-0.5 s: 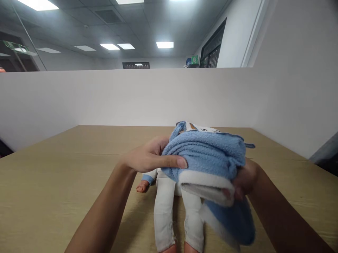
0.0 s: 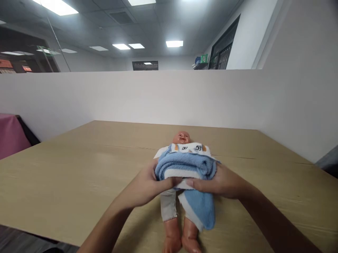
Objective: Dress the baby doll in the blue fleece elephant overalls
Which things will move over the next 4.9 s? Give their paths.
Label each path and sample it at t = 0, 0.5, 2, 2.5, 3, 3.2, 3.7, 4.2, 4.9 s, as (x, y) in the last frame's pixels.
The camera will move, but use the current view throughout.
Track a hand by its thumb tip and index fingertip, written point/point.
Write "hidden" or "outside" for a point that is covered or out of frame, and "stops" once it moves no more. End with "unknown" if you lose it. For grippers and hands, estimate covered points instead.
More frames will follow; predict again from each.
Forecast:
blue fleece elephant overalls: (189, 170) (180, 220) (180, 228) (181, 209) (180, 196) (181, 198) (189, 202) (190, 200) (194, 199)
left hand: (183, 181)/(184, 165) (172, 218)/(173, 205) (166, 228)/(165, 213) (166, 206)/(162, 191) (165, 189)/(166, 188) (167, 199)/(165, 193) (186, 187)/(183, 168) (194, 191)/(193, 171) (189, 202)/(196, 199)
right hand: (188, 183)/(180, 159) (186, 223)/(184, 207) (186, 222)/(177, 206) (184, 215)/(176, 192) (183, 208)/(180, 182) (189, 209)/(183, 176) (198, 191)/(195, 182) (204, 199)/(198, 196) (210, 195)/(196, 186)

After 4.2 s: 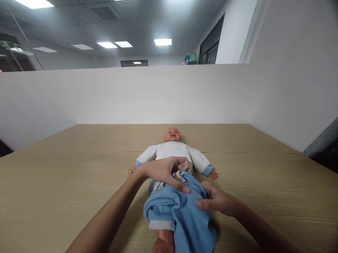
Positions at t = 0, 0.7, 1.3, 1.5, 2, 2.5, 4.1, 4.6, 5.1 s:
blue fleece elephant overalls: (182, 208) (188, 206) (189, 207) (190, 203) (186, 204) (184, 202) (190, 224) (193, 231) (188, 214)
left hand: (186, 199)/(184, 174) (181, 212)/(189, 205) (182, 200)/(187, 198) (173, 215)/(187, 206) (173, 202)/(182, 195) (168, 207)/(182, 198) (191, 232)/(198, 200) (192, 244)/(198, 199) (183, 229)/(190, 194)
right hand: (198, 205)/(193, 201) (204, 200)/(190, 189) (208, 212)/(189, 192) (202, 181)/(193, 182) (217, 223)/(185, 194) (211, 215)/(186, 200) unknown

